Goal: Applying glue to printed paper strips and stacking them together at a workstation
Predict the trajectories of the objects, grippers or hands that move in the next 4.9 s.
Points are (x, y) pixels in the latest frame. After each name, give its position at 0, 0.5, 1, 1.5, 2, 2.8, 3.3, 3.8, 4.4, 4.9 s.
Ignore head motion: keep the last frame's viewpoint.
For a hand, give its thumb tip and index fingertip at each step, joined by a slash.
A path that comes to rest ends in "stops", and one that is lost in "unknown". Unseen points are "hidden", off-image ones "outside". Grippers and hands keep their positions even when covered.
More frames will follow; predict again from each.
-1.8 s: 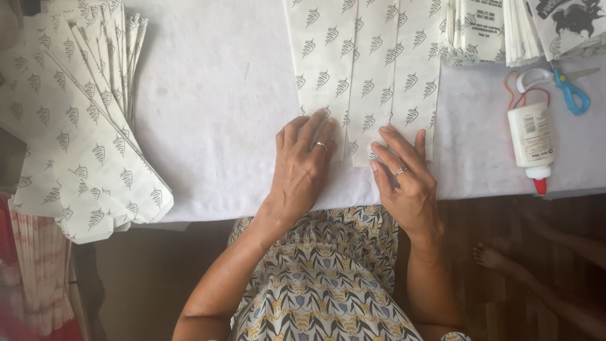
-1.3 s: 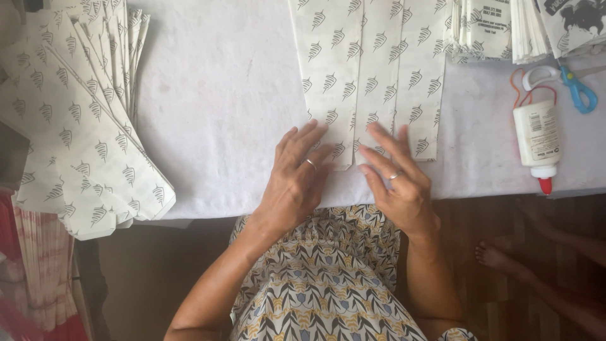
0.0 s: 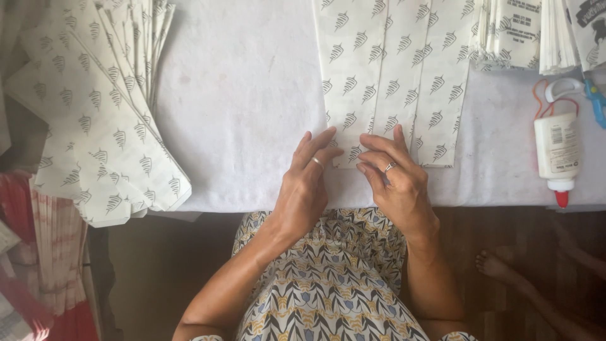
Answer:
leaf-printed paper strip: hidden hidden hidden hidden (261, 65) (296, 72) (296, 73) (289, 71) stops
right hand: (358, 163)/(359, 157) (358, 164)/(356, 157) (360, 166)/(352, 159) (364, 164)/(353, 159) (361, 166)/(352, 152) (319, 170)/(318, 160) (316, 160)/(322, 161) (316, 159)/(316, 152) (319, 162)/(313, 150) (321, 163)/(309, 148)

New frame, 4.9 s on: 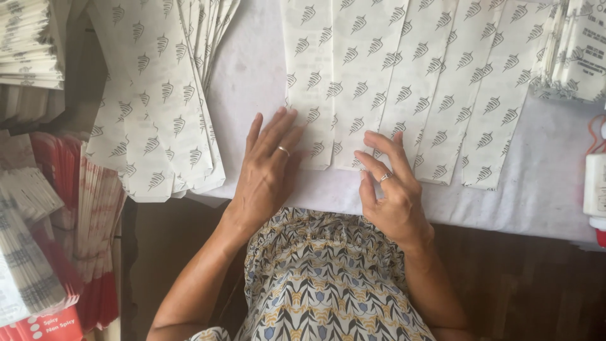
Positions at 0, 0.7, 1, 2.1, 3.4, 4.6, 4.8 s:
leaf-printed paper strip: (309, 78) (310, 72) (319, 86) (319, 77) (319, 78) (322, 73) (322, 73)
leaf-printed paper strip: hidden hidden (306, 61) (257, 66) (257, 66) (255, 65) (272, 67)
left hand: (300, 151)/(302, 129) (285, 135)/(280, 110) (278, 127)/(279, 97) (318, 149)/(314, 119) (310, 170)/(315, 150) (243, 139)/(261, 120) (263, 151)/(282, 130)
right hand: (366, 171)/(357, 154) (319, 163)/(318, 159) (323, 162)/(321, 160) (350, 170)/(349, 150) (346, 171)/(349, 153) (322, 163)/(313, 149) (323, 165)/(310, 149)

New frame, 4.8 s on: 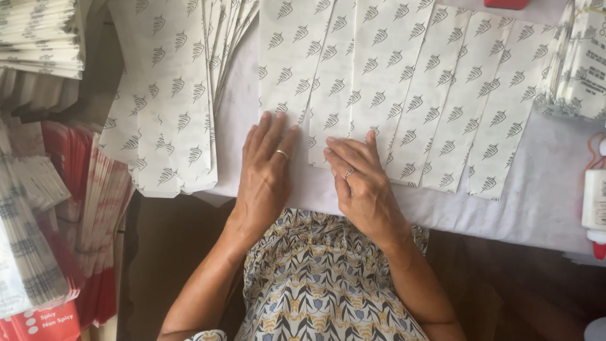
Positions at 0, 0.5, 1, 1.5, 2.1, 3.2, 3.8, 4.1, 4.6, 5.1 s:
white glue bottle with red tip: (596, 202) (596, 202) (596, 202) (596, 202) (596, 202) outside (568, 211) (579, 214) (592, 222) (570, 211)
left hand: (276, 150)/(296, 130) (281, 163)/(288, 145) (278, 159)/(280, 137) (270, 145)/(277, 138) (245, 134)/(227, 113) (476, 187)/(470, 192) (473, 194)/(476, 186) (481, 201)/(480, 182) (475, 185)/(475, 184) (458, 175)/(475, 181)
right hand: (335, 167)/(323, 150) (321, 164)/(310, 150) (292, 161)/(295, 157) (295, 153)/(299, 153) (292, 160)/(292, 142) (578, 227)/outside (537, 211)/(565, 219) (551, 214)/(580, 220) (569, 223)/(587, 232) (551, 214)/(574, 212)

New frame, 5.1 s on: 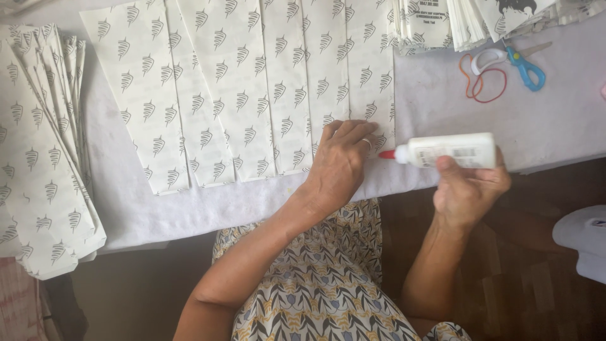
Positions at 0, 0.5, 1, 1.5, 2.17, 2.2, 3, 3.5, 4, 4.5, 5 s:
white glue bottle with red tip: (445, 152) (433, 156) (369, 157) (388, 157) (395, 160) (386, 159) (348, 160) (323, 165) (304, 167) (265, 173) (262, 174)
left hand: (352, 147)/(369, 147) (325, 145)/(322, 154) (333, 176)/(329, 154) (328, 151)/(329, 152) (297, 147)/(297, 149) (292, 148)/(288, 151) (291, 176)/(286, 159) (280, 158)/(283, 159) (247, 174)/(243, 172) (252, 188)/(244, 171) (245, 172)/(245, 170)
right hand: (443, 156)/(464, 145) (435, 161)/(454, 150) (369, 165)/(394, 146) (394, 162)/(420, 159) (409, 163)/(428, 150) (402, 163)/(423, 151) (368, 166)/(391, 146) (345, 167)/(363, 146) (335, 163)/(354, 143) (301, 168)/(311, 146) (295, 173)/(309, 152)

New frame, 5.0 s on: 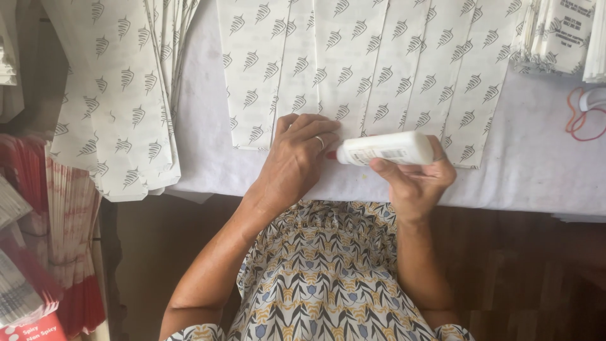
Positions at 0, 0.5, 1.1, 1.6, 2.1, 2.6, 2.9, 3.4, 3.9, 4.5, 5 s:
white glue bottle with red tip: (385, 150) (430, 152) (333, 138) (363, 143) (381, 145) (320, 133) (278, 131) (320, 134) (309, 135) (575, 148) (572, 147)
leaf-printed paper strip: (479, 81) (479, 81) (479, 81) (479, 81) (479, 81) (479, 81) (479, 81) (479, 81) (479, 81) (479, 81) (500, 74)
left hand: (334, 146)/(336, 143) (313, 132)/(313, 126) (290, 165)/(285, 146) (291, 146)/(289, 137) (283, 135)/(289, 137) (239, 154)/(238, 137) (238, 163)/(236, 134) (238, 144)/(236, 133) (220, 137)/(234, 133) (387, 145)/(379, 136) (469, 158)/(483, 149)
right hand: (378, 159)/(400, 142) (426, 159)/(448, 154) (325, 150)/(345, 128) (356, 152)/(378, 132) (374, 153)/(400, 135) (312, 145)/(332, 124) (268, 145)/(286, 123) (311, 144)/(331, 123) (297, 146)/(319, 121) (577, 140)/outside (491, 166)/(503, 153)

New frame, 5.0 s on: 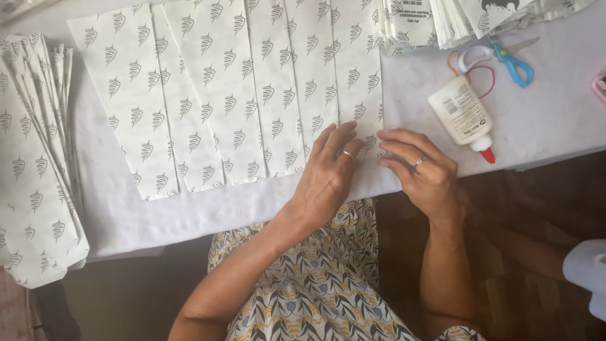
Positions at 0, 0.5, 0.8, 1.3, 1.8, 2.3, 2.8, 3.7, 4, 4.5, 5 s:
leaf-printed paper strip: (358, 72) (348, 74) (346, 76) (346, 77) (347, 79) (346, 78) (345, 78) (341, 83) stops
leaf-printed paper strip: (314, 78) (314, 78) (314, 78) (314, 78) (314, 78) (314, 78) (314, 78) (307, 92) stops
left hand: (353, 157)/(360, 145) (340, 162)/(345, 159) (345, 154)/(343, 161) (343, 157)/(341, 152) (345, 153)/(344, 152) (336, 153)/(345, 155) (330, 158)/(345, 156) (301, 178)/(302, 175) (301, 178)/(300, 175) (300, 169)/(301, 170) (297, 169)/(301, 164)
right hand: (374, 158)/(376, 145) (375, 152)/(374, 151) (373, 147)/(375, 152) (355, 149)/(378, 143) (368, 146)/(380, 148) (366, 145)/(379, 144) (374, 145)/(377, 145) (325, 173)/(325, 166) (330, 170)/(328, 169) (322, 160)/(329, 164) (322, 162)/(327, 157)

